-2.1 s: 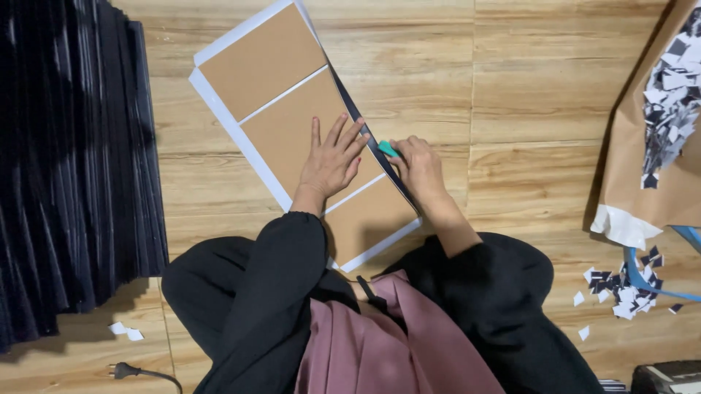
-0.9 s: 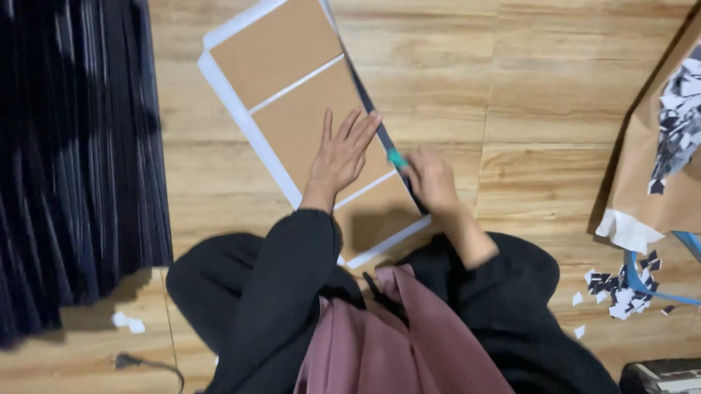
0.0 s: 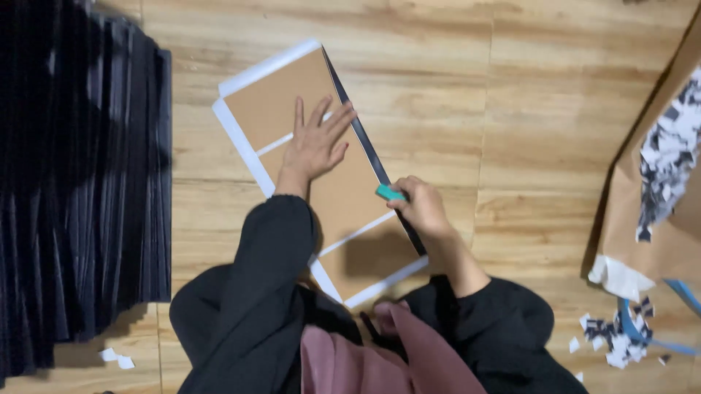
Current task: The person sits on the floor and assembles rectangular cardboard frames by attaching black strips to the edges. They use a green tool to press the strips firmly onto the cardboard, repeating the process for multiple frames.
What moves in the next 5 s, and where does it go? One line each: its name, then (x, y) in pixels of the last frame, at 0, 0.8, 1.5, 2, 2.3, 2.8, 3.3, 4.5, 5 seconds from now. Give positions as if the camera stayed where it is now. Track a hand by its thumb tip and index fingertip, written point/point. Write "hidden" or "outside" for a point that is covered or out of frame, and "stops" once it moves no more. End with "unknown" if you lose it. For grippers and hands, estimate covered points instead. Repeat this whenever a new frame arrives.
green pressing tool: (391, 195) (378, 165) (358, 113) (353, 76) (335, 95) (334, 65) (317, 59) (327, 58) (383, 151)
left hand: (345, 145)/(356, 112) (334, 137)/(352, 113) (332, 124)/(345, 95) (327, 111)/(337, 86) (322, 110)/(329, 73) (314, 105)/(312, 61) (316, 101)/(310, 59) (327, 98)/(321, 72) (325, 101)/(315, 66)
right hand: (388, 204)/(393, 189) (379, 172)/(385, 164) (357, 126)/(364, 113) (352, 88)/(359, 76) (341, 111)/(343, 101) (335, 77)/(342, 69) (322, 72)/(323, 59) (330, 71)/(332, 58) (381, 157)/(386, 147)

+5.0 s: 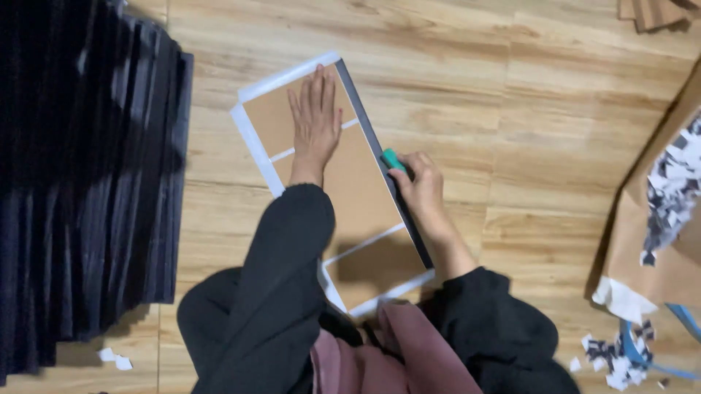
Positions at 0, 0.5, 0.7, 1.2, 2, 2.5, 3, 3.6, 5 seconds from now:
three-panel cardboard with black edging: (336, 186) (342, 185) (340, 187) (346, 198) (343, 204) (350, 209) (596, 331) (340, 221) (324, 203)
green pressing tool: (394, 162) (440, 207) (415, 245) (464, 265) hidden hidden (508, 266) (508, 266) (406, 213)
left hand: (337, 109)/(330, 75) (400, 224)/(411, 197) (393, 221)/(407, 198) (404, 246)/(424, 212) (392, 257)/(416, 244) (400, 264)/(423, 244) (526, 346)/outside (330, 213)/(308, 166) (366, 222)/(379, 203)
right hand: (391, 168)/(397, 158) (430, 213)/(440, 202) (413, 251)/(416, 242) (465, 272)/(471, 264) (492, 254)/(518, 249) (511, 253)/(531, 245) (572, 301)/(509, 256) (406, 257)/(421, 225) (407, 224)/(411, 210)

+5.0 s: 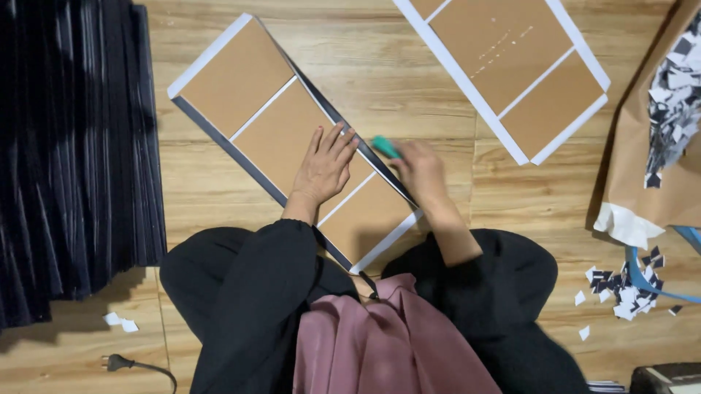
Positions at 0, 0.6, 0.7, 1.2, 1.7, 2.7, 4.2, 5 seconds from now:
green pressing tool: (387, 149) (380, 152) (384, 178) (363, 141) (333, 101) (308, 130) (406, 223) (257, 45)
left hand: (348, 164)/(358, 142) (342, 158)/(354, 140) (341, 157)/(352, 141) (334, 139)/(342, 109) (283, 101)/(293, 72) (280, 96)/(286, 68) (273, 95)/(276, 64) (272, 98)/(272, 72)
right hand: (388, 161)/(392, 146) (386, 163)/(386, 150) (393, 187)/(396, 180) (368, 154)/(370, 141) (334, 113)/(337, 102) (317, 138)/(317, 129) (413, 227)/(408, 216) (272, 66)/(262, 47)

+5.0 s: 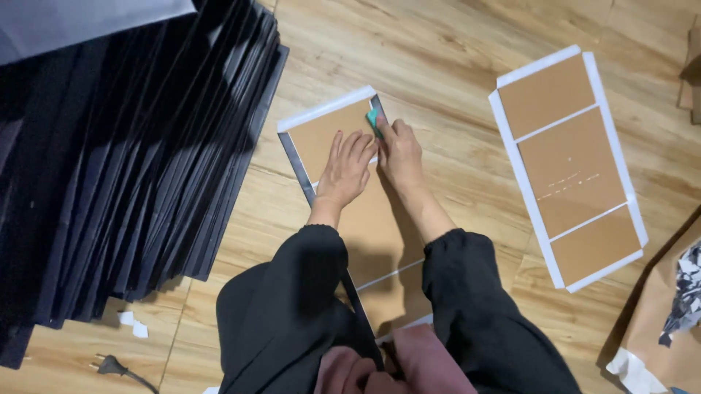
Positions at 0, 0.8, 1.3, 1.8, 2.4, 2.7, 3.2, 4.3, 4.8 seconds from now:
three-panel cardboard with black edging: (365, 219) (369, 218) (371, 222) (371, 222) (376, 233) (365, 232) (394, 290) (376, 230) (372, 227)
green pressing tool: (375, 121) (382, 94) (405, 151) (454, 277) (468, 315) (525, 304) (567, 384) hidden (506, 255)
left hand: (366, 166)/(377, 146) (365, 164)/(367, 151) (362, 164)/(369, 132) (364, 166)/(376, 142) (412, 286)/(438, 261) (411, 277)/(437, 248) (470, 307)/(460, 272) (452, 285)/(481, 265) (451, 285)/(479, 263)
right hand: (378, 141)/(378, 124) (382, 108)/(385, 90) (405, 165)/(409, 150) (453, 293)/(457, 279) (471, 326)/(477, 310) (521, 317)/(531, 310) (564, 387)/(503, 314) (518, 316)/(537, 300) (498, 262)/(517, 249)

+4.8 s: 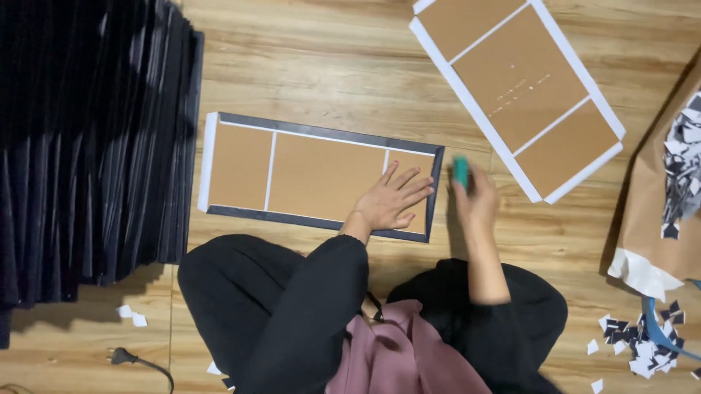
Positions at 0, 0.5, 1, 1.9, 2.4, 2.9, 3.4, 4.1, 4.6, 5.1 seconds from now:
three-panel cardboard with black edging: (323, 177) (320, 178) (320, 179) (320, 183) (321, 183) (322, 182) (323, 178) (425, 234) (335, 178) (323, 193)
green pressing tool: (461, 174) (433, 197) (416, 244) (426, 209) (452, 192) (428, 198) (499, 219) (502, 234) (504, 246) (504, 246)
left hand: (414, 216)/(434, 188) (410, 218)/(426, 186) (405, 211)/(432, 183) (404, 202)/(422, 170) (396, 207)/(399, 173) (398, 205)/(400, 173) (426, 219)/(439, 215) (481, 195)/(483, 183) (231, 104)/(218, 107) (324, 179)/(318, 145)
right hand: (454, 182)/(468, 164) (432, 211)/(436, 193) (417, 256)/(418, 238) (429, 223)/(428, 204) (451, 204)/(463, 193) (430, 211)/(429, 194) (492, 234)/(516, 216) (521, 229)/(513, 212) (478, 248)/(468, 225) (424, 224)/(439, 208)

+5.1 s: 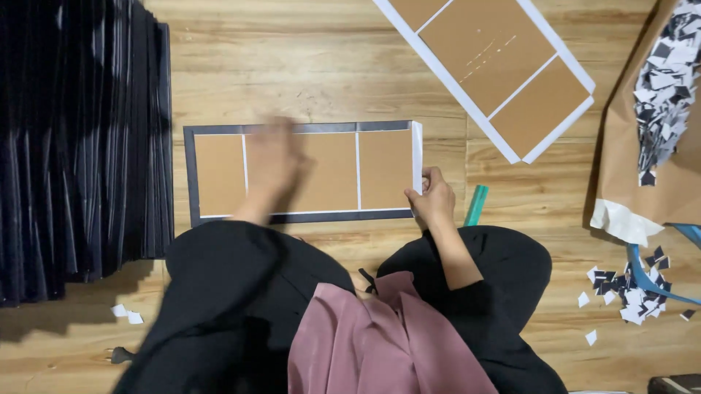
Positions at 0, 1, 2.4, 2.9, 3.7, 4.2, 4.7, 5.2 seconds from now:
three-panel cardboard with black edging: (305, 172) (299, 170) (294, 168) (292, 169) (294, 175) (297, 184) (302, 203) (306, 181)
green pressing tool: (476, 206) (480, 198) (411, 118) (400, 131) (411, 239) (470, 219) stops
left hand: (303, 156)/(294, 122) (390, 183)/(417, 158) (386, 176)/(404, 134) (384, 174)/(398, 131) (367, 169)/(368, 124) (248, 182)/(235, 129) (254, 188)/(240, 174) (265, 160)/(270, 142)
right hand: (407, 193)/(421, 176) (469, 207)/(490, 201) (412, 133)/(413, 114) (405, 154)/(405, 147) (421, 248)/(418, 227) (399, 195)/(416, 182) (409, 204)/(422, 188) (427, 188)/(435, 182)

